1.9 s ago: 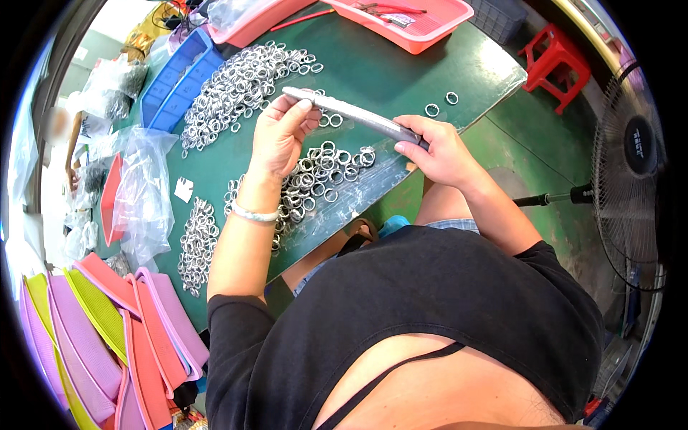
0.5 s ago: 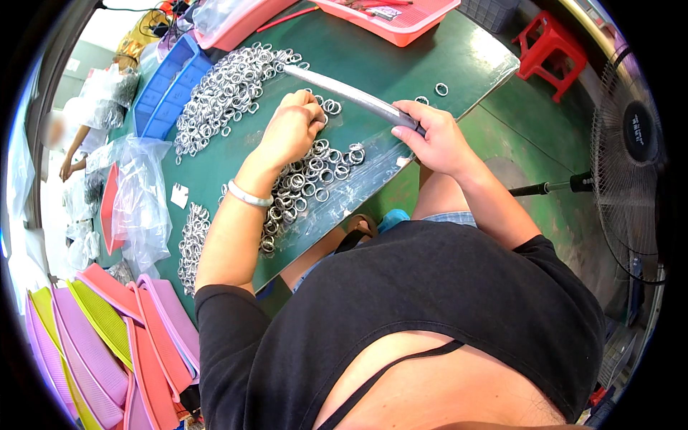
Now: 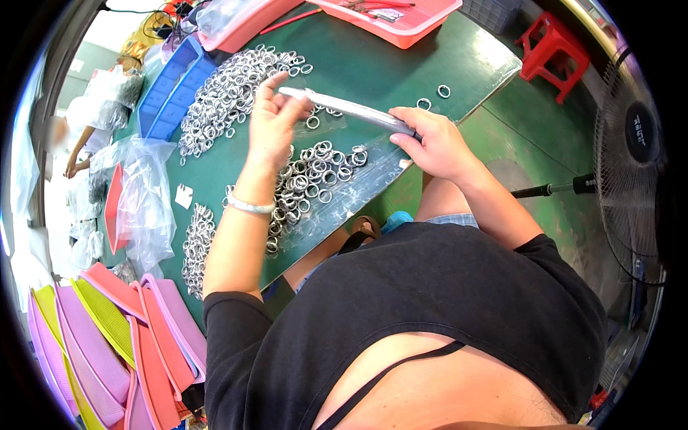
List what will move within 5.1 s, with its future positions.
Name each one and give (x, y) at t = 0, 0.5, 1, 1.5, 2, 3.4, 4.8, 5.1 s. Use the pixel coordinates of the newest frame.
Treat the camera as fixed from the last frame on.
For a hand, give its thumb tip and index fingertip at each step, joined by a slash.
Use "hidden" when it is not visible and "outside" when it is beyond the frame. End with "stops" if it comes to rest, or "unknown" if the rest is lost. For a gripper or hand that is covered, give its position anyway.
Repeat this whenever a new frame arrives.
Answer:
silver metal ring: (307, 96) (329, 102) (263, 91) hidden hidden hidden hidden hidden
silver metal ring: hidden hidden hidden (313, 123) (268, 90) hidden hidden hidden
silver metal ring: hidden hidden hidden hidden hidden hidden (283, 77) (297, 89)
left hand: (303, 95)/(291, 77) (329, 112)/(301, 82) (261, 95)/(247, 81) (306, 127)/(309, 120) (259, 92)/(259, 80) (321, 118)/(310, 90) (275, 78)/(284, 72) (295, 91)/(298, 74)

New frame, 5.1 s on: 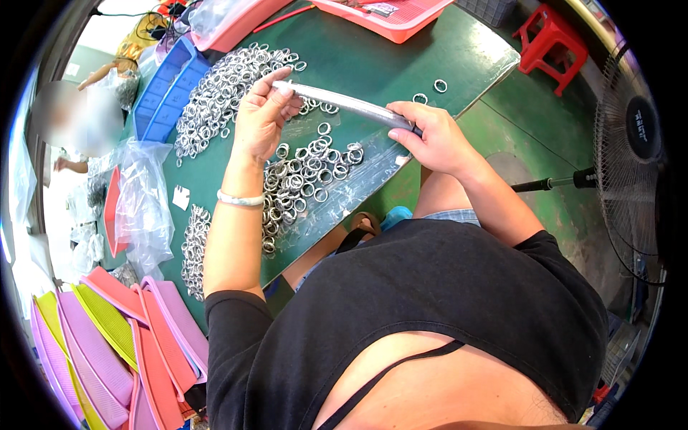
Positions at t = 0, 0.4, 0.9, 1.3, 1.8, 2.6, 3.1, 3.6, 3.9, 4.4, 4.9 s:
tapered metal ring sizing stick: (347, 102) (341, 106) (358, 97) (363, 92) (360, 100) (350, 105) (340, 106) (336, 113) (348, 108) (369, 88) (374, 89)
silver metal ring: (290, 87) (321, 102) (293, 107) hidden hidden hidden hidden hidden hidden hidden hidden
silver metal ring: hidden hidden hidden hidden (288, 81) (291, 90) (310, 97) (319, 111) (259, 94) hidden hidden
left hand: (288, 89)/(291, 72) (321, 107)/(307, 77) (290, 111)/(290, 98) (323, 112)/(330, 96) (290, 85)/(285, 84) (283, 86)/(277, 75) (302, 104)/(308, 94) (316, 120)/(318, 103) (260, 100)/(261, 90) (316, 112)/(323, 97) (318, 91)/(315, 86)
right hand: (393, 135)/(389, 111) (392, 138)/(388, 110) (406, 132)/(403, 105) (407, 128)/(405, 102) (408, 132)/(405, 109) (405, 133)/(401, 108) (391, 140)/(389, 112) (393, 144)/(389, 115) (401, 140)/(398, 112) (411, 125)/(412, 100) (416, 125)/(416, 101)

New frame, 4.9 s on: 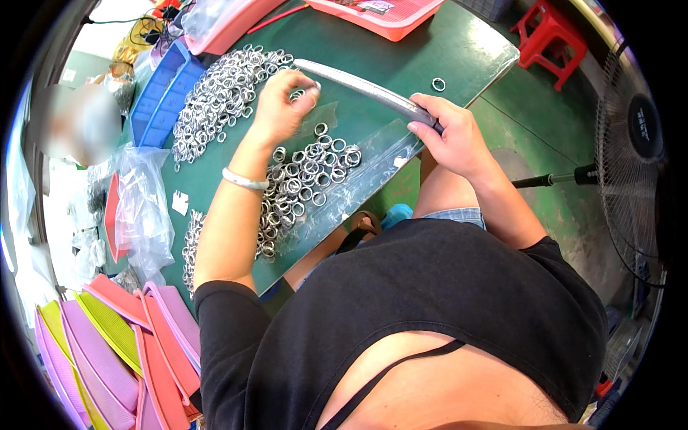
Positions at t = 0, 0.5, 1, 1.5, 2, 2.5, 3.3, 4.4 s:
tapered metal ring sizing stick: (371, 89) (347, 97) (340, 102) (342, 110) (365, 90) (363, 95) (355, 105) (347, 116)
silver metal ring: (316, 86) (322, 88) (323, 97) (324, 107) (316, 131) hidden hidden hidden
silver metal ring: hidden hidden hidden hidden hidden (308, 99) (287, 87) (289, 107)
left hand: (313, 93)/(311, 87) (340, 104)/(342, 100) (318, 104)/(322, 88) (321, 117)/(324, 99) (318, 139)/(311, 128) (308, 104)/(309, 93) (288, 92)/(291, 76) (286, 109)/(288, 94)
right hand: (414, 125)/(414, 100) (400, 131)/(396, 103) (400, 133)/(395, 105) (402, 139)/(395, 112) (409, 129)/(408, 103) (409, 130)/(407, 105) (405, 135)/(403, 111) (399, 145)/(392, 119)

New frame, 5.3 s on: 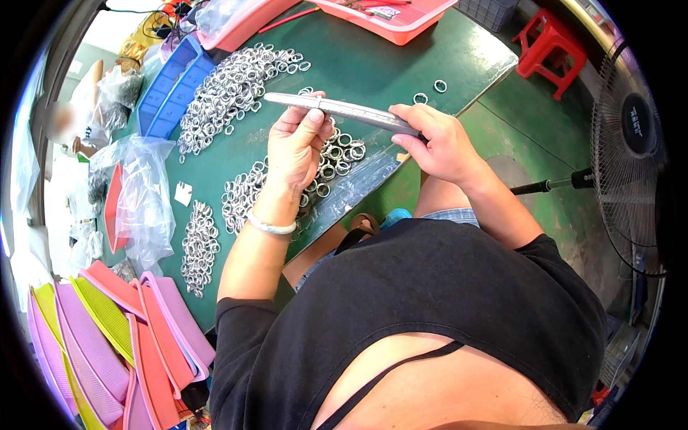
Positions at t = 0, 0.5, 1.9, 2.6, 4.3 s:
tapered metal ring sizing stick: (344, 110) (339, 112) (339, 117) (358, 105) (325, 118)
left hand: (317, 112)/(320, 95) (306, 108)/(313, 101) (311, 120)/(315, 102) (198, 208)/(190, 208) (307, 124)/(308, 103)
right hand: (401, 137)/(395, 111) (392, 147)/(385, 120) (394, 148)/(390, 118) (405, 138)/(398, 115) (376, 148)/(370, 122)

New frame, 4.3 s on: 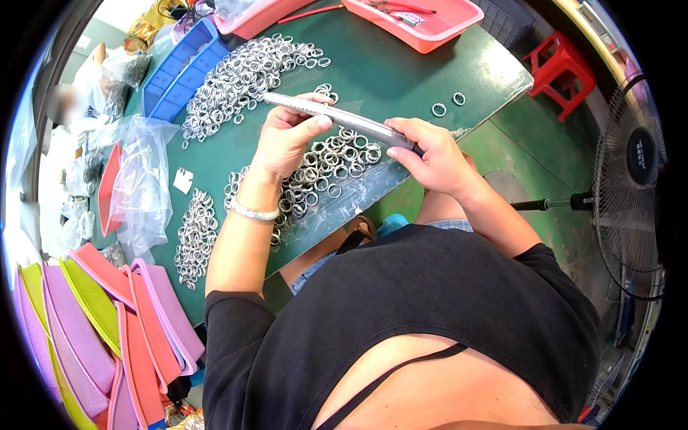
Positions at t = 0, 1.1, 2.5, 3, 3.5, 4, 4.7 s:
tapered metal ring sizing stick: (344, 117) (363, 100) (347, 113) (338, 111) (368, 89) (370, 93) (353, 106)
silver metal ring: hidden (303, 104) (332, 108) (319, 103) hidden hidden hidden
left hand: (326, 122)/(329, 100) (304, 109)/(300, 99) (334, 119)/(331, 101) (313, 108)/(315, 94) (325, 150)/(319, 141) (318, 107)/(316, 99) (328, 100)/(314, 73)
right hand: (392, 154)/(389, 127) (399, 138)/(395, 120) (398, 149)/(398, 120) (392, 149)/(390, 120) (405, 132)/(402, 112) (403, 133)/(398, 116) (396, 142)/(394, 117)

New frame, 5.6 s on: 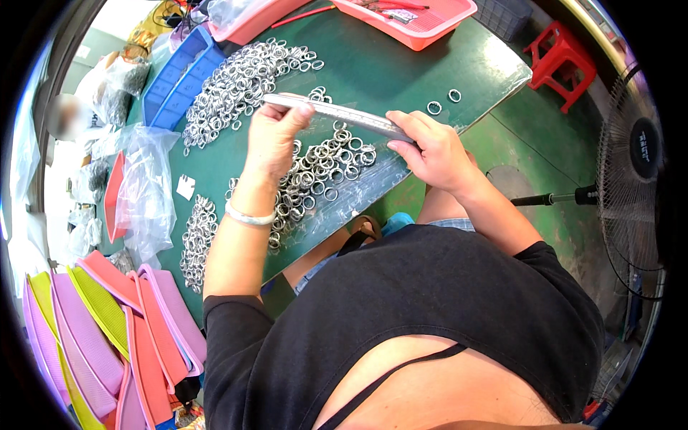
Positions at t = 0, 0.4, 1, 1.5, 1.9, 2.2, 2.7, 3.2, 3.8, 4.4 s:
tapered metal ring sizing stick: (340, 113) (340, 112) (335, 113) (331, 120) (371, 100) (364, 96) (372, 86) (373, 85) (368, 85) (355, 108)
silver metal ring: (311, 105) (318, 108) (321, 111) (314, 115) (306, 128) hidden hidden hidden hidden hidden
silver metal ring: hidden hidden hidden hidden hidden hidden hidden (310, 102) (310, 97) (287, 84)
left hand: (306, 107)/(305, 101) (309, 116)/(309, 91) (317, 122)/(319, 103) (310, 120)/(312, 108) (307, 134)/(305, 125) (328, 152)/(325, 136) (323, 145)/(319, 127) (307, 112)/(306, 97) (310, 99)/(305, 98) (285, 91)/(287, 74)
right hand: (394, 145)/(390, 116) (393, 145)/(391, 116) (393, 142)/(389, 113) (389, 154)/(384, 124) (410, 141)/(407, 117) (402, 133)/(398, 114) (407, 129)/(404, 110) (408, 128)/(405, 111) (408, 129)/(405, 110) (401, 139)/(396, 116)

